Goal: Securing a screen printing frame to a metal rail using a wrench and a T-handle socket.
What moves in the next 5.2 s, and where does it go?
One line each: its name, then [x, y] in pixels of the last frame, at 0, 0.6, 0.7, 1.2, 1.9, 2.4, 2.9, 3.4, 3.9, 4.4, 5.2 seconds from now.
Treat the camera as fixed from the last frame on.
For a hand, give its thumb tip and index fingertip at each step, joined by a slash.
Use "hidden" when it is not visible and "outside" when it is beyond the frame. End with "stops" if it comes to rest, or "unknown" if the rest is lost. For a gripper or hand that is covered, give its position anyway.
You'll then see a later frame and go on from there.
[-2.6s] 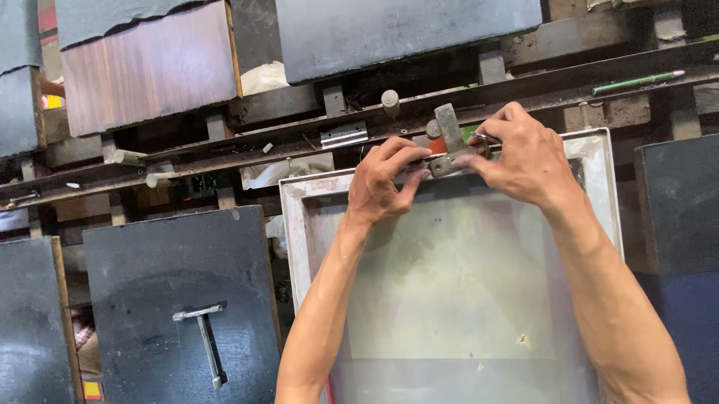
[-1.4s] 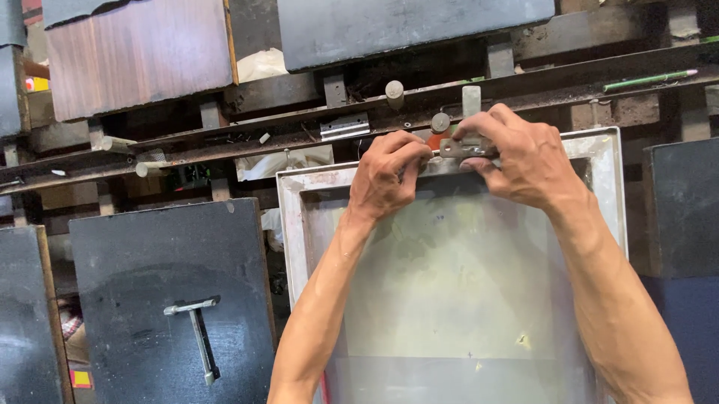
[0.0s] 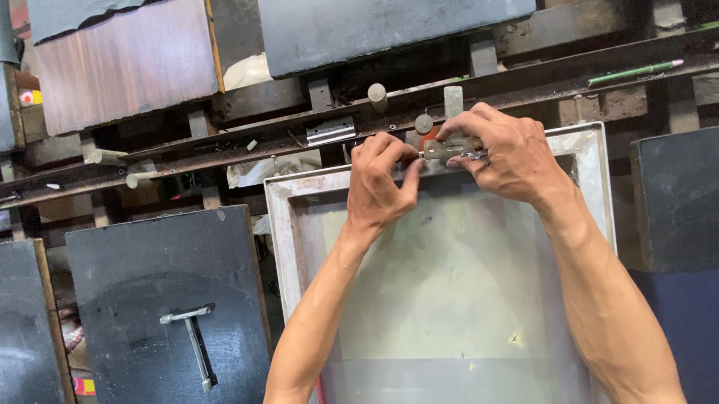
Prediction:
left hand: [420, 162]/[415, 160] [419, 160]/[416, 161] [421, 160]/[416, 163] [417, 162]/[416, 160] [423, 161]/[426, 143] [417, 164]/[416, 139] [427, 167]/[427, 136] [417, 161]/[415, 132] [427, 162]/[427, 145] [425, 160]/[432, 144] [418, 162]/[423, 147]
right hand: [448, 161]/[441, 136] [451, 155]/[446, 127] [450, 154]/[445, 127] [452, 160]/[439, 141] [467, 164]/[435, 144] [457, 157]/[437, 139] [462, 163]/[435, 140] [478, 158]/[443, 142] [467, 157]/[438, 146] [463, 156]/[461, 125] [489, 141]/[491, 150]

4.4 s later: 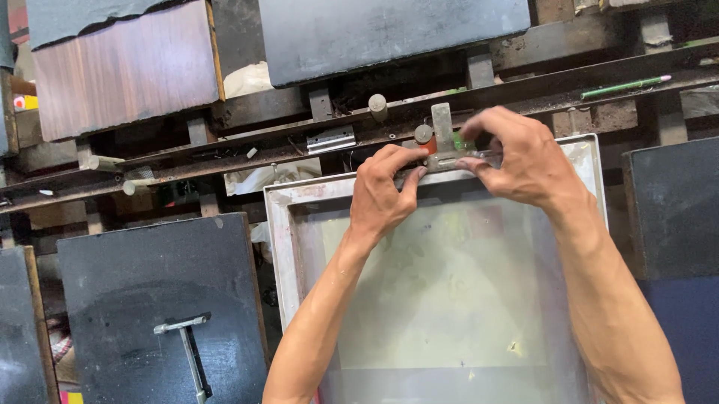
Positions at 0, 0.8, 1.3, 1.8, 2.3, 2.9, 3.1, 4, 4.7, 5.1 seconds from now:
T-shaped metal bracket: [446, 148] [440, 151] [436, 152] [441, 148] [444, 150] [445, 151] [446, 153] [436, 133] [433, 131] [433, 123]
double open-ended wrench: hidden hidden hidden hidden [552, 173] [536, 191] [507, 177] [487, 248] stops
right hand: [460, 166]/[458, 136] [485, 151]/[487, 160] [478, 136]/[479, 151] [543, 114]/[528, 131] [553, 181]/[541, 194] [551, 179]/[522, 185] [495, 189]/[481, 210] [425, 165]/[430, 163] [429, 162]/[433, 163] [431, 163]/[433, 162]

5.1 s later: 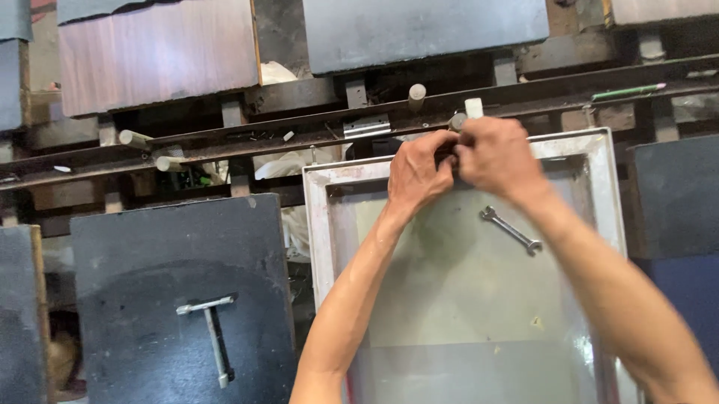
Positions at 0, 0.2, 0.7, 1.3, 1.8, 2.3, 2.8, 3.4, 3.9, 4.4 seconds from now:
T-shaped metal bracket: [474, 112] [479, 137] [483, 134] [485, 125] [488, 126] [483, 135] stops
left hand: [451, 161]/[461, 141] [453, 160]/[462, 140] [462, 153]/[468, 131] [460, 148]/[468, 142] [447, 146]/[474, 144] [455, 152]/[459, 130] [464, 159]/[466, 147] [466, 152]/[475, 142] [463, 155]/[466, 144] [461, 158]/[460, 151]
right hand: [463, 152]/[466, 151] [498, 146]/[509, 124] [476, 156]/[488, 136] [475, 148]/[500, 137] [476, 147]/[500, 137] [480, 152]/[489, 137] [479, 149]/[485, 137] [484, 151]/[485, 133] [512, 152]/[509, 134] [499, 150]/[498, 135]

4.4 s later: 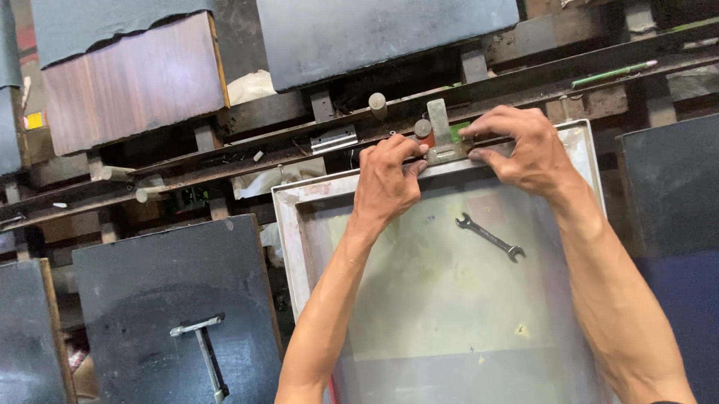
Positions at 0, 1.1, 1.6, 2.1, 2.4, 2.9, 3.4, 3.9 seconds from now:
left hand: [427, 164]/[425, 157] [423, 170]/[433, 154] [445, 168]/[449, 149] [418, 179]/[433, 158] [426, 170]/[433, 158] [427, 168]/[434, 156] [417, 171]/[431, 155] [423, 178]/[434, 153]
right hand: [465, 153]/[462, 138] [455, 148]/[450, 119] [433, 146]/[428, 140] [471, 145]/[473, 152] [464, 145]/[475, 147] [462, 139]/[476, 150] [459, 136]/[483, 155] [472, 148]/[488, 158]

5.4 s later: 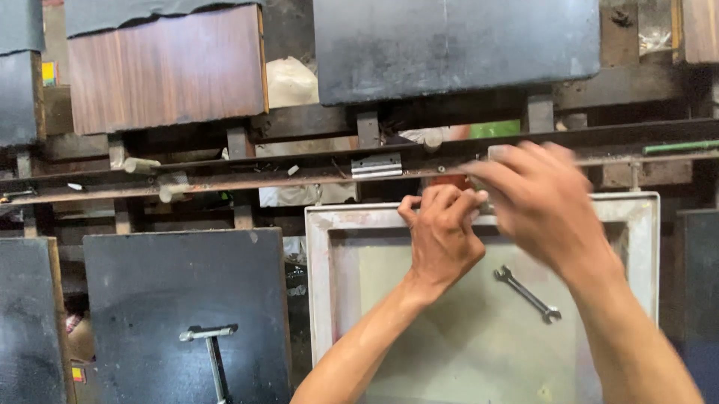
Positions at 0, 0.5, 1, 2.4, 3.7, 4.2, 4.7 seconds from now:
T-shaped metal bracket: hidden [495, 209] [500, 206] [494, 184] [492, 174] stops
left hand: [454, 219]/[483, 207] [469, 236]/[471, 213] [483, 231]/[478, 205] [470, 221]/[462, 199] [458, 225]/[455, 198] [453, 227]/[453, 198] [451, 230]/[453, 199]
right hand: [486, 182]/[466, 167] [459, 176]/[440, 165] [446, 155]/[454, 152] [494, 204]/[485, 205] [489, 201]/[491, 207] [467, 210]/[496, 212] [462, 216]/[493, 204]

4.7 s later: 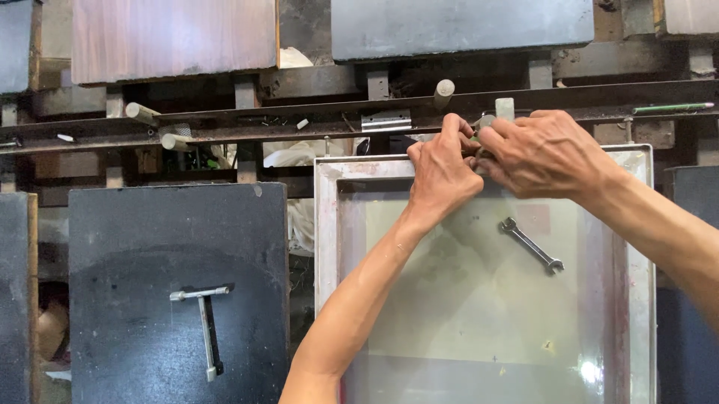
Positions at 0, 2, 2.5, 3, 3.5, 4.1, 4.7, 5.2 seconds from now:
T-shaped metal bracket: [504, 112] hidden hidden hidden [510, 141] [506, 144] [506, 142] [502, 128]
T-handle socket wrench: [204, 319] [204, 319] [204, 319] [204, 319] [209, 329] [659, 125] [562, 130] [518, 150]
left hand: [464, 172]/[468, 139] [483, 155]/[473, 129] [470, 165]/[469, 137] [497, 151]/[494, 134] [480, 171]/[490, 162] [478, 164]/[489, 153] [481, 165]/[490, 148] [469, 165]/[489, 145]

